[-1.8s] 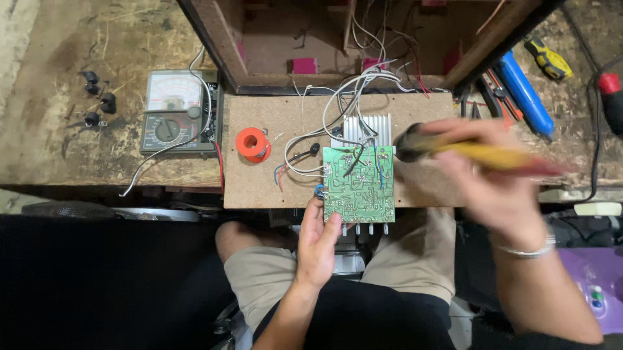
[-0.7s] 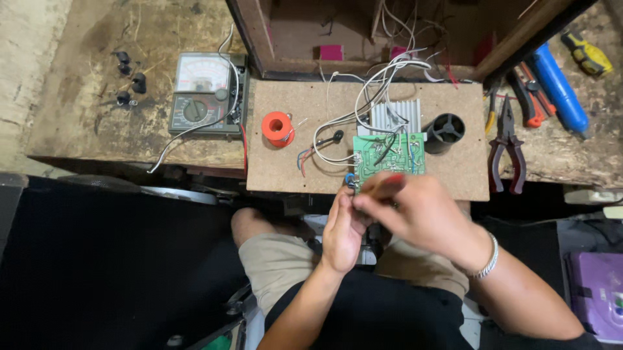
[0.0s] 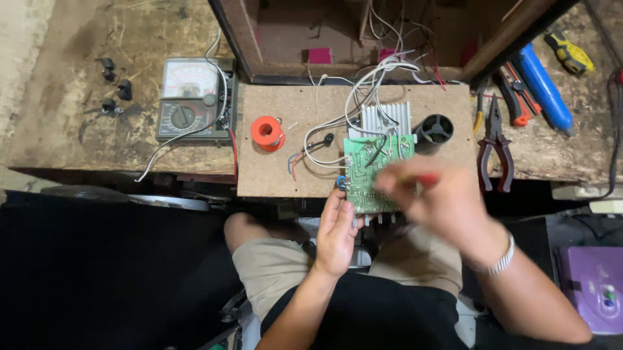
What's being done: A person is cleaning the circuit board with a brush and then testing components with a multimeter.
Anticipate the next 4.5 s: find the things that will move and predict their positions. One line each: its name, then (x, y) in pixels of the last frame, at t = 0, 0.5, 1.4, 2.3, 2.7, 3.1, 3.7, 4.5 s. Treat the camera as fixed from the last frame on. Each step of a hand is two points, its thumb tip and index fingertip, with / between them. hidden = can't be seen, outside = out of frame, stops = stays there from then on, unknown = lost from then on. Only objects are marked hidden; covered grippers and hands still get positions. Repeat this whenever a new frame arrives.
yellow paintbrush with red tip: (411, 181) (422, 198) (370, 228) (529, 127) (460, 120) stops
green circuit board with heatsink: (378, 171) (379, 171) (378, 167) (375, 162) (360, 180) stops
left hand: (346, 203)/(356, 194) (347, 206)/(353, 199) (341, 205)/(345, 194) (347, 199)/(347, 186) (343, 212)/(325, 194) (234, 216)/(209, 211) (231, 241)/(244, 236) (186, 286)/(218, 237)
right hand: (380, 184)/(389, 188) (377, 198)/(391, 193) (347, 218)/(349, 212) (509, 136)/(508, 135) (484, 170)/(500, 153) (361, 256)/(357, 250) (336, 260)/(333, 246) (337, 284)/(329, 301)

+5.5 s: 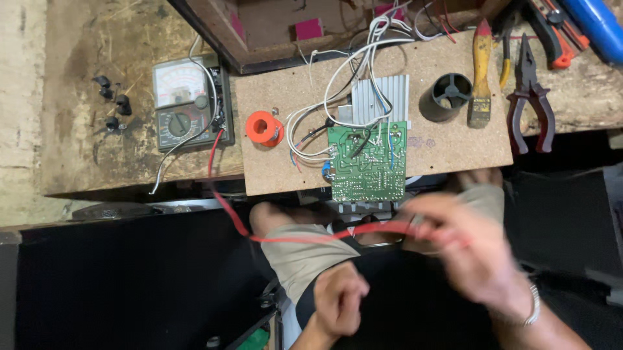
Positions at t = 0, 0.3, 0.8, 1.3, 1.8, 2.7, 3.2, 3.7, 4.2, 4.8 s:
green circuit board with heatsink: (368, 160) (368, 160) (369, 163) (379, 126) stops
red multimeter probe: (443, 234) (480, 195) (410, 195) (425, 153) (411, 162) (415, 165) (413, 161) stops
black multimeter probe: hidden (290, 342) (334, 217) (351, 177) stops
left hand: (355, 286)/(363, 295) (267, 343)/(292, 335) (342, 200)/(324, 181) (368, 171)/(343, 156) (369, 172)/(355, 169) stops
right hand: (445, 237)/(408, 210) (484, 182)/(447, 169) (391, 180)/(391, 162) (402, 138)/(404, 120) (386, 141)/(389, 136) (388, 143)/(390, 135) (386, 141)/(385, 133) (383, 143)/(384, 136) (379, 147)/(380, 141) (384, 145)/(384, 141)

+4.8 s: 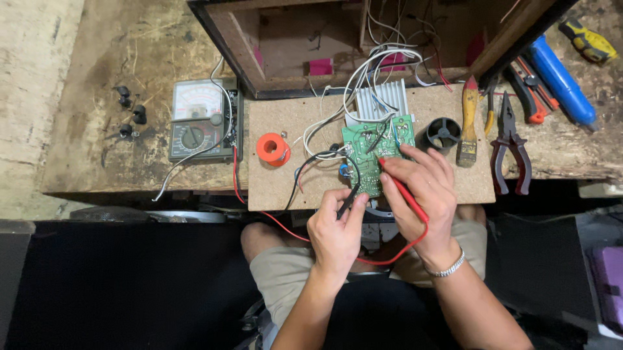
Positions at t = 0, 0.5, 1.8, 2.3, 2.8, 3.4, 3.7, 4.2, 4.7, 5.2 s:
red multimeter probe: (404, 192) (400, 196) (400, 203) (407, 206) (413, 212) (404, 217) (405, 217) stops
right hand: (381, 173)/(382, 170) (376, 179)/(376, 174) (376, 184)/(378, 182) (383, 187)/(383, 187) (388, 191)/(388, 191) (381, 194)/(381, 194) stops

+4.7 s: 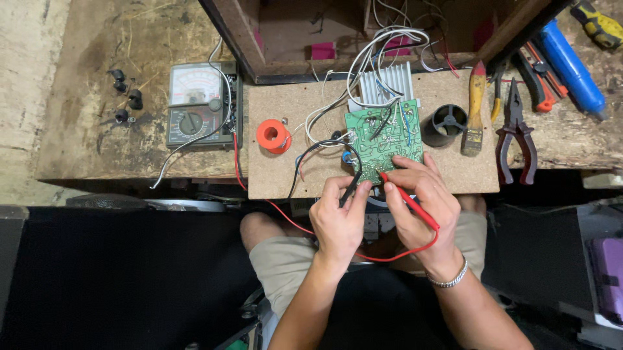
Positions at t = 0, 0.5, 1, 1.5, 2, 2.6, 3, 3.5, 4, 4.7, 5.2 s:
red multimeter probe: (411, 201) (410, 201) (410, 202) (418, 201) (413, 205) (412, 203) (412, 203) (412, 189) (402, 159) (407, 153) (406, 151)
right hand: (387, 181)/(389, 181) (388, 182)/(390, 180) (388, 181)/(390, 180) (395, 181)/(397, 181) (387, 186)/(389, 184) (386, 186)/(386, 184) (386, 185)/(387, 183) (387, 170)/(391, 162) (379, 141)/(377, 139) (385, 135)/(382, 133) (387, 132)/(384, 133)

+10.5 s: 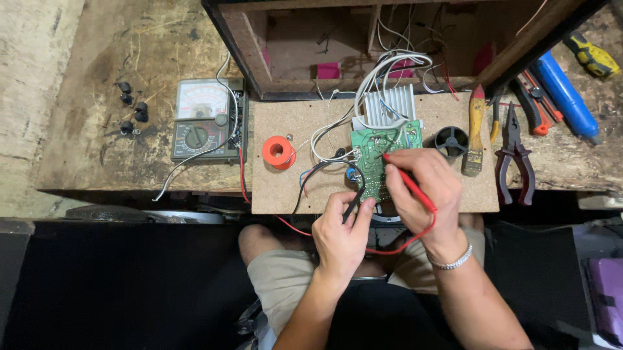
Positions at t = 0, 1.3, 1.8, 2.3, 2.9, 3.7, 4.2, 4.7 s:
black multimeter probe: (352, 205) (354, 172) (354, 173) (353, 172) (352, 172) hidden hidden hidden
left hand: (375, 200)/(362, 200) (368, 159)/(364, 150) (367, 162)/(364, 154) (364, 161)/(364, 154) (366, 162)/(364, 154) (375, 283)/(368, 255) outside unknown
right hand: (388, 163)/(386, 163) (398, 163)/(395, 162) (399, 163)/(397, 164) (397, 163)/(395, 163) (396, 166)/(395, 166) (527, 202)/(534, 183) (529, 160)/(526, 141) (526, 158)/(525, 142)

